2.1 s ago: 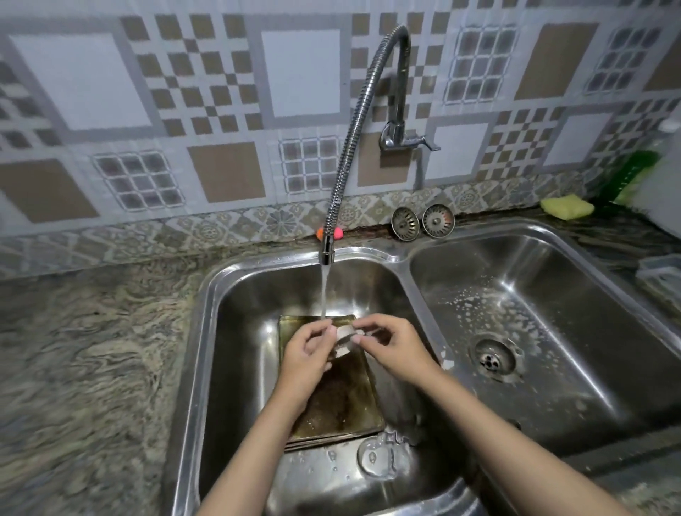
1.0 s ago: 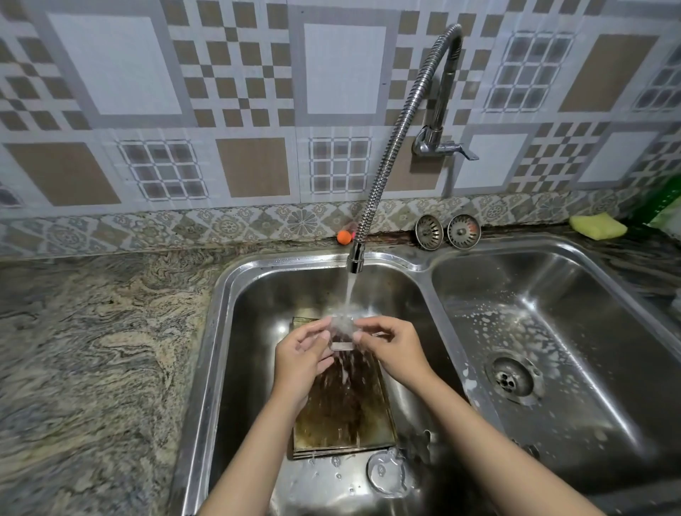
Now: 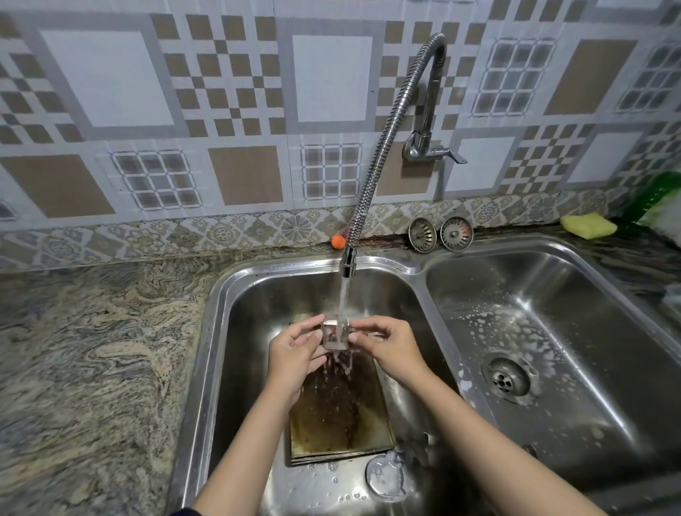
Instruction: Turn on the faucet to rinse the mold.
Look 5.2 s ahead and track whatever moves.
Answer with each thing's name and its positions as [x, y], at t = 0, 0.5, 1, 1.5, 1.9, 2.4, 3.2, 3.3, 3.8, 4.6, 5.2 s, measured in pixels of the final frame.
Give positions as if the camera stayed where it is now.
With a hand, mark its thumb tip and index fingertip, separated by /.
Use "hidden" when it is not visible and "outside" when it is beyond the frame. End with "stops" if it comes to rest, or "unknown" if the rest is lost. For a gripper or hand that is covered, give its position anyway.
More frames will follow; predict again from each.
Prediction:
small metal cookie mold: [335, 335] [342, 307] [530, 393] [519, 420] hidden hidden hidden hidden hidden hidden hidden
figure-shaped metal cookie mold: [420, 448] [420, 448] [426, 450] [436, 450] [408, 382] [345, 341] [334, 341] [332, 341] [355, 334] [335, 340] [505, 376]
left hand: [322, 332]/[325, 317] [315, 336]/[320, 328] [422, 455]/[422, 429] [425, 452]/[425, 429] [407, 389]/[401, 360] [342, 343]/[336, 323] [316, 341]/[321, 325] [314, 341]/[319, 324] [337, 337]/[341, 320] [319, 342]/[320, 323] [403, 435]/[406, 423]
right hand: [350, 338]/[348, 325] [358, 314]/[358, 300] [525, 392]/[520, 384] [518, 419]/[510, 418] [434, 378]/[429, 367] [360, 343]/[354, 330] [348, 334]/[345, 321] [346, 333]/[342, 323] [367, 330]/[363, 319] [341, 333]/[334, 315] [512, 369]/[518, 364]

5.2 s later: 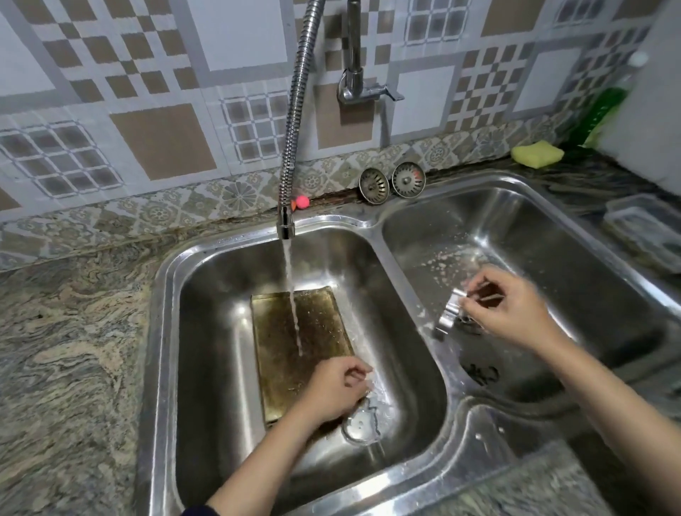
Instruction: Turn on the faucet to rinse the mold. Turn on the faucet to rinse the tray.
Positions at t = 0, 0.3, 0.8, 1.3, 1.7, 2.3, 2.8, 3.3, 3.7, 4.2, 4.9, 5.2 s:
figure-shaped metal cookie mold: [451, 312] [485, 360] [480, 374] stops
round metal cookie mold: [363, 423] [372, 429] [390, 388] [327, 304] [306, 301] [301, 301] [310, 293] [292, 295] [274, 303] [303, 296] [486, 358] [484, 366]
left hand: [369, 382]/[372, 371] [368, 442]/[381, 399] [407, 402]/[404, 371] [325, 299]/[318, 284] [296, 305]/[296, 286] [285, 306]/[288, 284] [295, 306]/[297, 276] [275, 309]/[276, 275] [256, 311]/[259, 284] [288, 306]/[293, 281] [339, 363]/[326, 340] [295, 362]/[276, 357]
right hand: [462, 304]/[467, 298] [481, 355]/[490, 356] [471, 313]/[474, 313] [336, 324]/[333, 304] [323, 305]/[320, 291] [320, 297]/[316, 285] [330, 290]/[326, 279] [312, 290]/[307, 278] [291, 301]/[288, 291] [319, 301]/[321, 288] [484, 353]/[485, 360] [487, 360]/[483, 362]

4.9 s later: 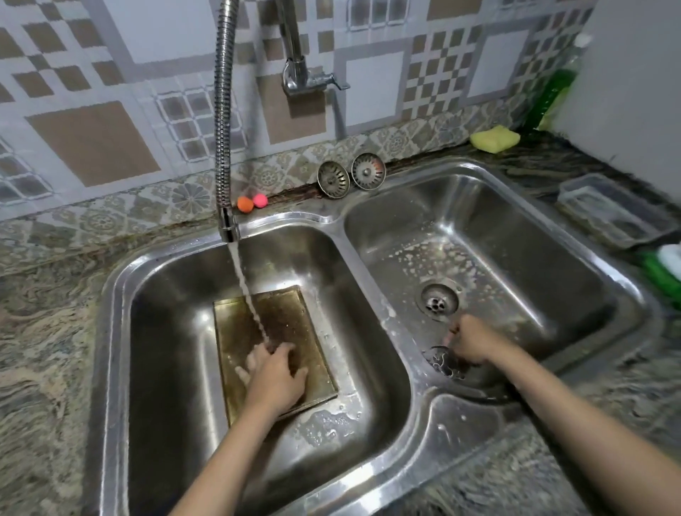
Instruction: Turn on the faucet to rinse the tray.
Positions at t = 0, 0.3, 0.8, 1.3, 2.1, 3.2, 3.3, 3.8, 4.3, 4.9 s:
round metal cookie mold: [451, 347] [450, 355] [444, 360] [437, 366] stops
stained golden baking tray: [272, 349] [276, 352] [272, 347] [278, 319] [269, 287] [253, 309] [253, 313] [242, 328] [271, 319] [260, 317]
left hand: [306, 364]/[293, 342] [261, 368]/[241, 364] [233, 356]/[232, 330] [241, 341]/[238, 307] [253, 308]/[238, 276] [212, 333]/[204, 307] [214, 335]/[208, 309] [194, 353]/[188, 329] [228, 320]/[231, 305] [230, 330]/[222, 304]
right hand: [450, 341]/[451, 348] [453, 348]/[449, 350] [379, 312]/[374, 310] [273, 359]/[265, 323] [277, 316]/[265, 283] [232, 337]/[215, 303] [251, 291]/[260, 255] [300, 304]/[290, 296] [290, 303]/[274, 296] [250, 318]/[241, 294]

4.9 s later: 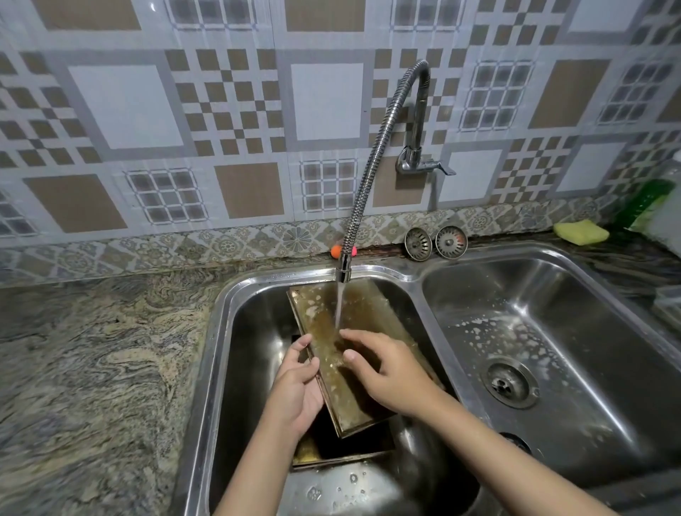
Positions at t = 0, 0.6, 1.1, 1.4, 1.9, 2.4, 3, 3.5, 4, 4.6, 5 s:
stained golden baking tray: [360, 351] [347, 320] [373, 365] [378, 374] [379, 371] [341, 356] [495, 286] [527, 299] [484, 333] [494, 365] [494, 365]
stained golden baking tray: [330, 447] [330, 447] [330, 447] [330, 447] [330, 447] [330, 447] [330, 447] [372, 370] [400, 335] [426, 331] [379, 327]
left hand: [321, 358]/[318, 333] [314, 340]/[310, 315] [319, 375]/[319, 349] [327, 377]/[330, 348] [321, 377]/[329, 345] [284, 378]/[290, 347] [315, 397]/[315, 394] [315, 382]/[323, 361] [316, 358]/[326, 335] [340, 356]/[344, 329] [313, 352]/[315, 325]
right hand: [347, 351]/[339, 328] [339, 359]/[345, 317] [335, 387]/[329, 351] [354, 321]/[366, 293] [345, 313]/[355, 279] [375, 353]/[375, 320] [521, 292]/[523, 259] [547, 291]/[551, 269] [473, 368]/[464, 339] [372, 359]/[368, 321] [338, 347]/[334, 306]

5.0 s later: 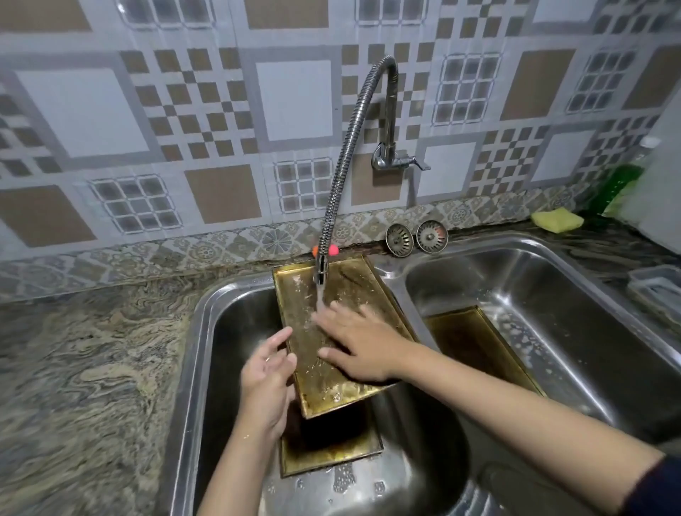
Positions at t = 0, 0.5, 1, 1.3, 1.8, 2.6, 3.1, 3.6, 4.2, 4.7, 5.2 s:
stained golden baking tray: [340, 333] [358, 341] [324, 343] [336, 358] [331, 354] [319, 339] [355, 372] [330, 376] [318, 356] [402, 315] [482, 313]
left hand: [295, 356]/[296, 329] [311, 361]/[313, 335] [278, 371]/[279, 344] [298, 369]/[302, 349] [301, 340]/[306, 322] [290, 354]/[289, 329] [305, 368]/[310, 346] [277, 368]/[279, 350] [268, 369]/[266, 350] [298, 374]/[306, 369] [305, 405]/[300, 408]
right hand: [320, 349]/[316, 308] [337, 292]/[352, 264] [368, 342]/[362, 327] [364, 352]/[351, 330] [319, 375]/[310, 355] [337, 353]/[351, 310] [308, 357]/[293, 323] [324, 359]/[313, 323] [358, 359]/[359, 317] [442, 304]/[439, 273] [478, 336]/[464, 304]

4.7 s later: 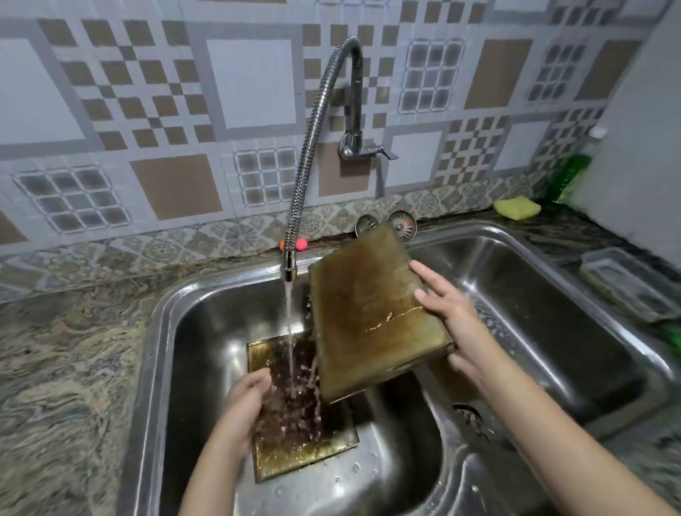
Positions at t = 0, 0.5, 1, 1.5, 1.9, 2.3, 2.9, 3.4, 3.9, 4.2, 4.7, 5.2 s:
stained golden baking tray: [372, 312] [451, 302] [448, 350] stops
stained golden baking tray: [298, 406] [298, 406] [301, 395] [318, 378] [344, 361] [334, 331] [308, 355] [276, 361] [311, 366] [286, 357] [305, 361] [273, 335]
left hand: [269, 376]/[277, 370] [278, 407]/[272, 409] [264, 417]/[264, 399] [278, 388]/[286, 361] [304, 396]/[302, 362] [302, 369]/[296, 340] [274, 385]/[272, 357] [234, 395]/[232, 366] [263, 385]/[263, 359] [290, 341]/[303, 325] [285, 392]/[274, 365] [259, 360]/[251, 337]
right hand: [412, 296]/[408, 265] [447, 324]/[433, 293] [426, 335]/[425, 315] [329, 374]/[319, 343] [334, 352]/[341, 312] [305, 332]/[309, 291] [297, 357]/[298, 310] [330, 337]/[327, 322] [338, 333]/[322, 319] [309, 378]/[288, 359] [312, 356]/[306, 318] [293, 383]/[302, 331]

